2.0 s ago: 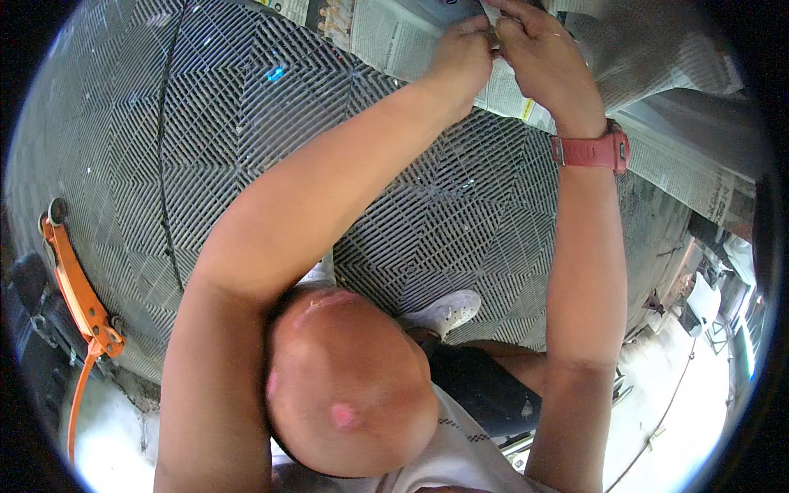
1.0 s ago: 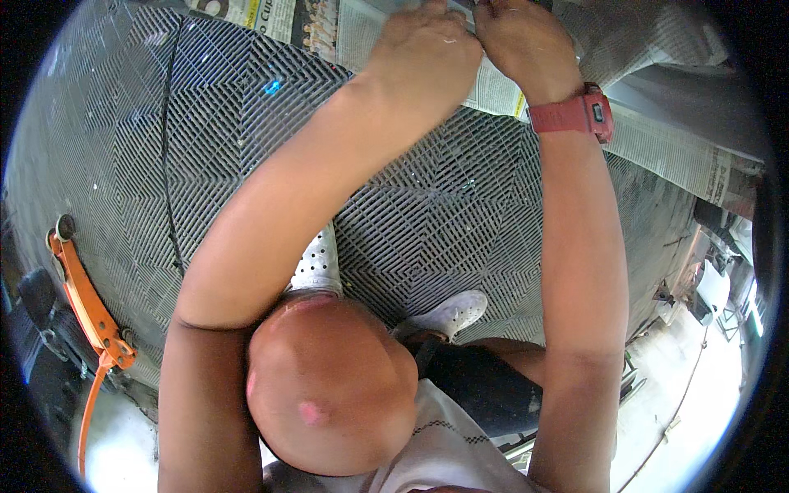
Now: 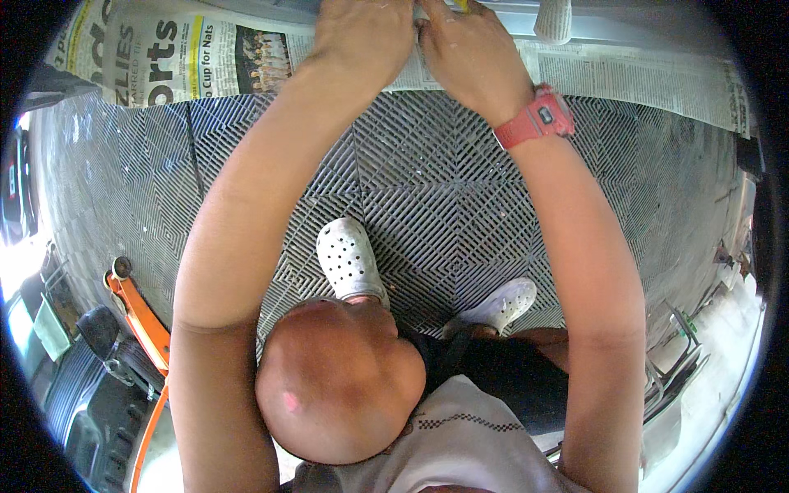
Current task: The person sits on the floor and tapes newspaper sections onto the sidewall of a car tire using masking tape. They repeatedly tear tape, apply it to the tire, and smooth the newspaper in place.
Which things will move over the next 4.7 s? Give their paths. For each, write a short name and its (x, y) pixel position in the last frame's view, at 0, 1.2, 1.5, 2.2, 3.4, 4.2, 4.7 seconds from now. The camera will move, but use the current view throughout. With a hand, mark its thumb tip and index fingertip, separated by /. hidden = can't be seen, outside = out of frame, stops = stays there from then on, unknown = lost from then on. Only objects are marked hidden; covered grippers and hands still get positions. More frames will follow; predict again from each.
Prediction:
left hand: (402, 5)/outside (382, 5)/outside (436, 7)/outside outside outside outside (441, 31)/(457, 3)
right hand: (426, 25)/outside (455, 54)/(452, 27) (438, 43)/(433, 25) (410, 32)/(401, 24) (429, 18)/(421, 11) (419, 15)/(416, 13) (453, 10)/(460, 6)

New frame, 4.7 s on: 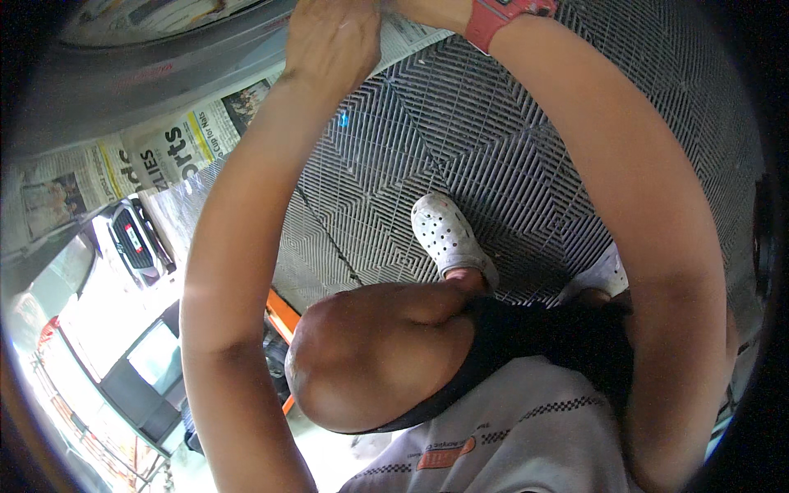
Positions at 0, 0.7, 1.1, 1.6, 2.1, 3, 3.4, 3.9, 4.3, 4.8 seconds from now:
masking tape roll: hidden hidden (454, 0) outside hidden hidden outside outside (435, 12) (381, 120)
left hand: (375, 4)/outside outside outside outside outside outside outside outside outside (313, 70)/(310, 74)
right hand: outside outside outside outside outside outside outside outside (407, 37)/outside (354, 101)/(347, 76)

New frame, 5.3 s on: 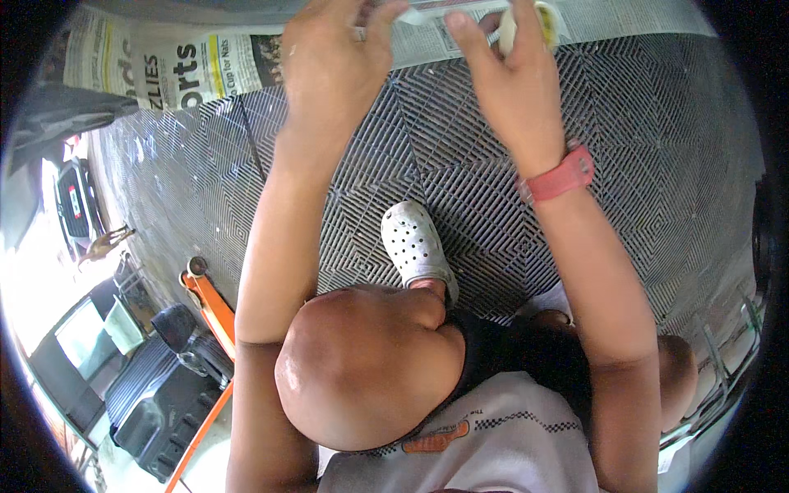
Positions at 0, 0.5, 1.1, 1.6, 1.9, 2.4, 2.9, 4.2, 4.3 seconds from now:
masking tape roll: (530, 27) (517, 2) outside outside outside (467, 36) (425, 54) (512, 66) (512, 66)
strip of masking tape: (432, 12) outside hidden hidden hidden hidden hidden hidden hidden
left hand: (390, 8)/outside outside outside outside outside (448, 38)/(437, 32) (422, 51)/(411, 19) outside outside
right hand: (454, 14)/(477, 7) outside outside outside outside (453, 60)/(468, 6) (408, 91)/(446, 11) (445, 63)/(458, 60) (438, 56)/(451, 57)

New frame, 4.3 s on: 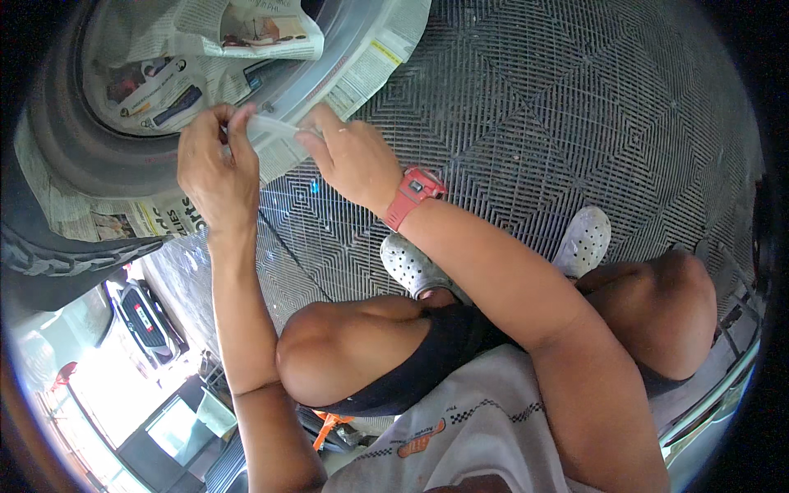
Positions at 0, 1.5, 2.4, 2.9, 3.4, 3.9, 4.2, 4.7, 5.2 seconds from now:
masking tape roll: (344, 116) (397, 91) (356, 23) (342, 8) (349, 15) (349, 9) (360, 55) (386, 70) (323, 89)
crumpled newspaper sheet with brown ad: (234, 30) (205, 5) (185, 7) (166, 8) (161, 17) (162, 7) (174, 9) (178, 8) (180, 15)
strip of masking tape: (274, 127) (350, 101) (272, 34) (250, 23) (257, 25) hidden hidden hidden hidden
left hand: (242, 111)/(233, 115) (266, 62)/(284, 35) (245, 49)/(245, 27) (233, 51)/(237, 24) (235, 43)/(242, 18) (259, 32)/(245, 17) (271, 26)/(245, 16) (270, 33)/(239, 18) (304, 84)/(301, 85)
right hand: (297, 145)/(310, 137) (349, 95)/(355, 99) (286, 46)/(293, 39) (265, 29)/(268, 21) (266, 29)/(279, 19) (281, 34)/(286, 16) (304, 73)/(313, 43) (338, 92)/(350, 56) (317, 110)/(327, 64)

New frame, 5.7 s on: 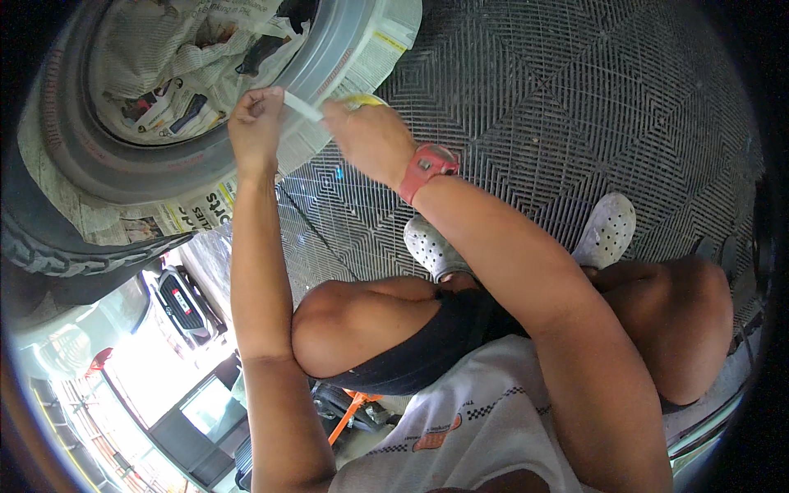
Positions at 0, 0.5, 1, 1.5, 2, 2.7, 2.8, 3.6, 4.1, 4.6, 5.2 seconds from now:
masking tape roll: (361, 104) (400, 85) (416, 106) (429, 105) (435, 106) (443, 108) (442, 106) (448, 103) (455, 93) (390, 86) (351, 76)
crumpled newspaper sheet with brown ad: (179, 35) (179, 35) (186, 30) (186, 22) (183, 21) (188, 22) (184, 23) (185, 21) (188, 24) (196, 22) hidden
strip of masking tape: (303, 106) (340, 87) (370, 109) (380, 105) (387, 103) (396, 102) (395, 101) (402, 97) (407, 82) (332, 101) (306, 116)
left hand: (274, 93)/(273, 94) (324, 70)/(324, 80) (289, 42)/(288, 35) (289, 33)/(289, 29) (293, 37)/(290, 28) (292, 36)/(288, 22) (292, 33)/(287, 21) (296, 30)/(289, 27) (309, 34)/(297, 13) (317, 95)/(317, 90) (294, 119)/(279, 109)
right hand: (324, 132)/(329, 129) (341, 99)/(356, 103) (368, 112)/(376, 115) (380, 109)/(389, 114) (388, 108)/(394, 109) (397, 106)/(404, 112) (396, 104)/(404, 111) (403, 101)/(411, 107) (401, 78)/(409, 81) (339, 106)/(344, 98) (321, 119)/(322, 106)

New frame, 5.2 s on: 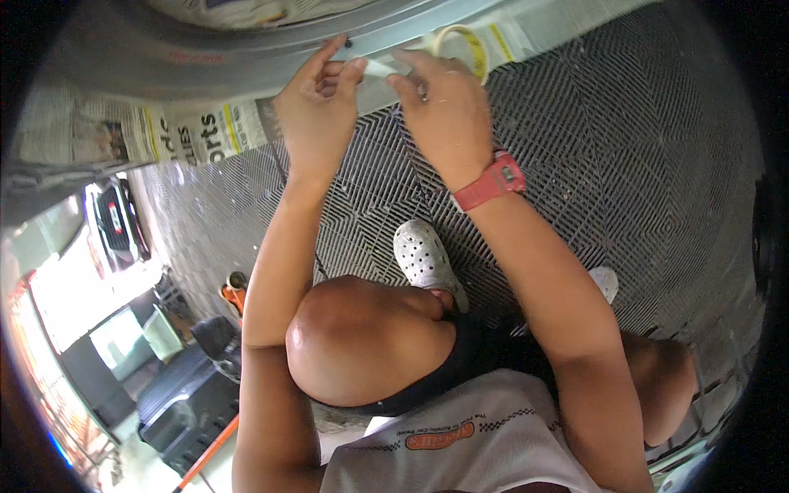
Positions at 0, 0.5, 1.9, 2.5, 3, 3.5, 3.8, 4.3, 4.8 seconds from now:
masking tape roll: (460, 54) (437, 8) (497, 34) (720, 247) (709, 364) hidden hidden hidden hidden
strip of masking tape: (378, 68) (351, 23) hidden hidden hidden hidden hidden hidden hidden
left hand: (362, 63)/(345, 43) (343, 60)/(336, 32) (341, 29)/(318, 16) (269, 33)/(273, 16) (360, 20)/(351, 4) (551, 64)/(535, 44) (663, 111)/(651, 89) (735, 214)/(743, 184) unknown
right hand: (398, 81)/(404, 67) (369, 24)/(388, 25) (455, 84)/(466, 81) (693, 268)/(698, 267) (699, 348)/(703, 347) unknown

